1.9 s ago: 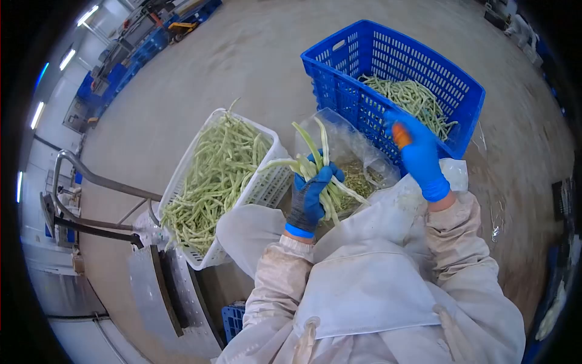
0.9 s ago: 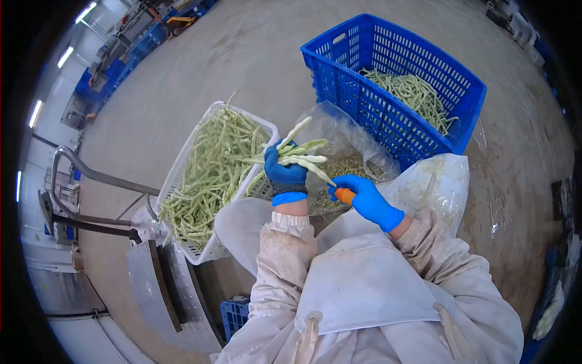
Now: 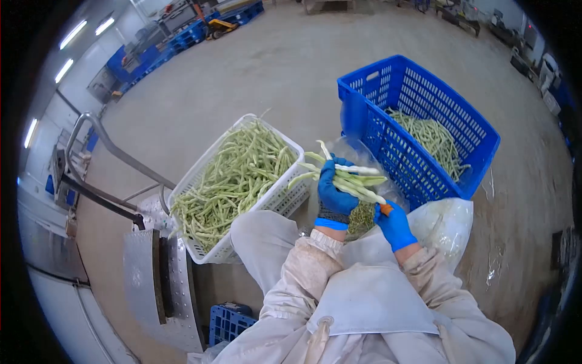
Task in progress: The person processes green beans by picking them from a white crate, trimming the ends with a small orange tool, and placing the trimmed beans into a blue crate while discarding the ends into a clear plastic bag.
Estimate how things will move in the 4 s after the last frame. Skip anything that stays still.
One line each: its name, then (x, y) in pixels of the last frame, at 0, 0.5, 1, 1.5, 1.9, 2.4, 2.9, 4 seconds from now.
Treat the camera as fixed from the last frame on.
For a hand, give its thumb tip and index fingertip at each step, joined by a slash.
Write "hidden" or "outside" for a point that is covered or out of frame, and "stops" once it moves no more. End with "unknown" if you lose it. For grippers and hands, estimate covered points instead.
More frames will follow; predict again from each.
small orange trimming tool: (386, 209) (364, 207) (391, 196) (412, 194) (461, 162) (422, 151) (411, 165) hidden
bunch of green beans: (342, 177) (314, 144) (326, 157) (370, 133) (412, 129) (405, 154) (399, 160) (442, 111)
left hand: (326, 162)/(332, 158) (309, 130)/(313, 124) (329, 139)/(324, 137) (374, 117)/(372, 110) (422, 124)/(419, 112) (420, 156)/(415, 134) (411, 169)/(407, 149) (439, 105)/(440, 98)
right hand: (381, 205)/(377, 203) (358, 199)/(363, 171) (386, 189)/(370, 184) (410, 191)/(403, 187) (458, 152)/(461, 142) (420, 148)/(418, 140) (411, 163)/(407, 159) (409, 182)/(408, 182)

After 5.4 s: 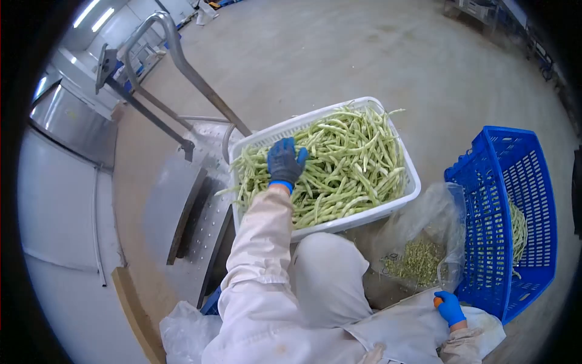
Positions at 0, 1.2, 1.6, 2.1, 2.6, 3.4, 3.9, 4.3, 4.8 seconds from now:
small orange trimming tool: (437, 301) (435, 298) (436, 299) (436, 299) (437, 299) (440, 293) (486, 286) (477, 295) (493, 310)
bunch of green beans: hidden (261, 133) (298, 177) (306, 181) (298, 176) (268, 159) (465, 251) (480, 285) (467, 282)
left hand: (306, 152)/(297, 137) (249, 140)/(253, 130) (302, 187)/(299, 182) (323, 193)/(302, 179) (305, 195)/(298, 184) (266, 145)/(274, 134) (474, 256)/(478, 240) (484, 296)/(491, 276) (474, 278)/(482, 268)
right hand: (436, 301)/(435, 295) (435, 298)/(434, 292) (435, 298)/(434, 293) (435, 299)/(434, 295) (435, 300)/(435, 295) (439, 292)/(439, 285) (488, 280)/(491, 266) (474, 300)/(478, 290) (496, 303)/(508, 289)

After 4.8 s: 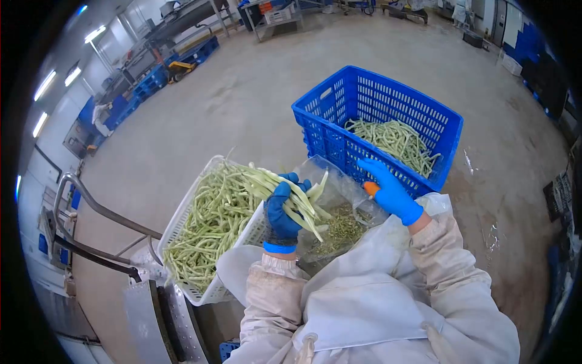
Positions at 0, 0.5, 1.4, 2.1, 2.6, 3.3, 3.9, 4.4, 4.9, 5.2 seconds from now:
small orange trimming tool: (371, 188) (345, 201) hidden (347, 230) (346, 223) (332, 203) (339, 206) (346, 209) (342, 220) (343, 226)
bunch of green beans: (285, 193) (286, 200) (307, 222) (307, 225) (306, 226) (308, 234) (318, 234) (320, 235) (322, 239) (324, 241)
left hand: (283, 186)/(288, 177) (284, 195)/(291, 184) (315, 225)/(318, 214) (315, 223)/(321, 215) (316, 226)/(318, 219) (321, 242)/(323, 239) (332, 238)/(332, 237) (331, 244)/(330, 243) (334, 246)/(331, 247) (336, 246)/(332, 247)
right hand: (368, 183)/(361, 165) (349, 201)/(333, 193) (339, 208)/(331, 206) (339, 230)/(333, 221) (347, 227)/(329, 214) (337, 201)/(323, 197) (346, 205)/(331, 197) (346, 199)/(328, 185) (339, 220)/(331, 215) (340, 228)/(335, 224)

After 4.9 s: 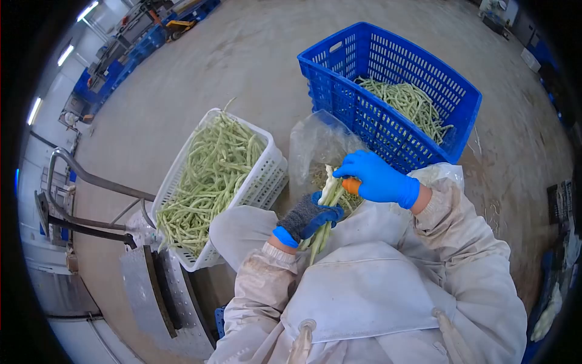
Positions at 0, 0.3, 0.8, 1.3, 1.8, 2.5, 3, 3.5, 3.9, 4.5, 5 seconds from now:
small orange trimming tool: (351, 185) (352, 192) (339, 174) (373, 154) (359, 162) (361, 167) (363, 170) (358, 180) (363, 168) (387, 148) (402, 134)
bunch of green beans: (326, 205) (328, 206) (331, 189) (329, 191) (335, 191) (328, 189) (329, 195) (330, 200) (329, 203) (314, 202) (315, 200)
left hand: (340, 213)/(337, 214) (342, 214)/(337, 213) (342, 194)/(342, 194) (341, 195)/(337, 197) (342, 200)/(336, 198) (336, 199)/(327, 186) (333, 205)/(326, 194) (333, 206)/(329, 197) (331, 215)/(329, 198) (314, 212)/(312, 198) (317, 208)/(311, 194)
right hand: (348, 184)/(339, 178) (348, 194)/(342, 188) (342, 175)/(343, 170) (372, 149)/(362, 135) (362, 159)/(359, 153) (360, 174)/(348, 165) (357, 169)/(349, 163) (359, 179)/(355, 179) (363, 167)/(345, 158) (385, 139)/(379, 133) (368, 183)/(360, 179)

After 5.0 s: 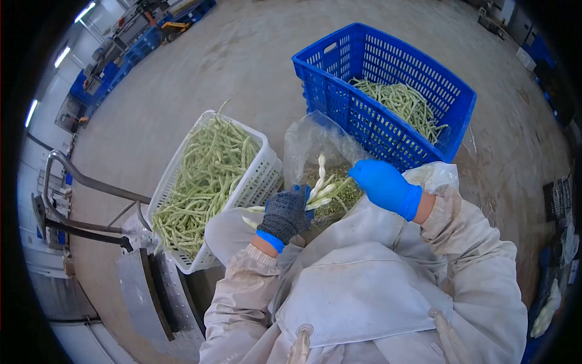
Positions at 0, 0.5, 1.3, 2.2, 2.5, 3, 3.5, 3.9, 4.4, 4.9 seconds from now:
small orange trimming tool: (396, 134) (410, 120) (329, 157) (407, 212) (404, 178) (326, 163) (326, 169) (330, 173) (369, 171) (333, 183)
bunch of green beans: (309, 200) (295, 187) (306, 181) (265, 192) (264, 196) (288, 191) (284, 183) (277, 187) (264, 195) (269, 193)
left hand: (311, 208)/(306, 194) (314, 196)/(314, 190) (324, 197)/(316, 187) (263, 182)/(268, 175) (257, 186)/(263, 182) (302, 186)/(308, 182) (304, 181)/(300, 178) (302, 181)/(300, 176) (238, 185)/(246, 176) (248, 183)/(258, 175)
right hand: (363, 183)/(354, 179) (404, 118)/(403, 108) (329, 159)/(318, 146) (393, 209)/(393, 211) (401, 172)/(391, 157) (321, 164)/(312, 160) (321, 167)/(311, 160) (322, 170)/(315, 173) (364, 163)/(356, 144) (328, 184)/(320, 177)

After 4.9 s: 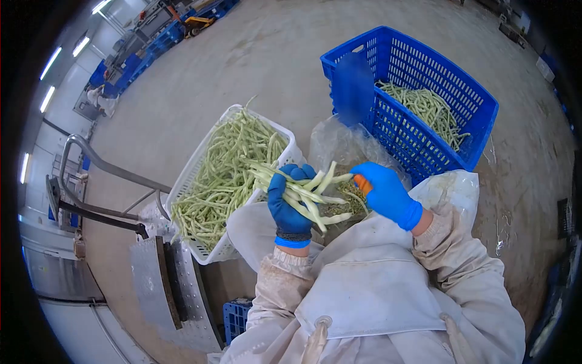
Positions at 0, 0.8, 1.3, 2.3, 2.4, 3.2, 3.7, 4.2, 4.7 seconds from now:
small orange trimming tool: (362, 184) (350, 190) (382, 174) (341, 185) (345, 185) (376, 176) (363, 192) (394, 176) (359, 169)
bunch of green beans: (300, 189) (289, 178) (287, 173) (308, 174) (311, 174) (306, 175) (299, 169) (295, 168) (311, 174)
left hand: (279, 178)/(290, 171) (288, 163)/(286, 164) (266, 159)/(275, 150) (322, 162)/(324, 157) (319, 164)/(324, 159) (302, 157)/(309, 157) (266, 160)/(282, 153) (255, 162)/(271, 157) (280, 157)/(296, 151)
right hand: (357, 184)/(349, 177) (342, 190)/(336, 184) (376, 172)/(370, 158) (336, 181)/(333, 170) (348, 176)/(346, 168) (371, 177)/(368, 169) (356, 189)/(346, 177) (386, 176)/(382, 171) (361, 166)/(347, 154)

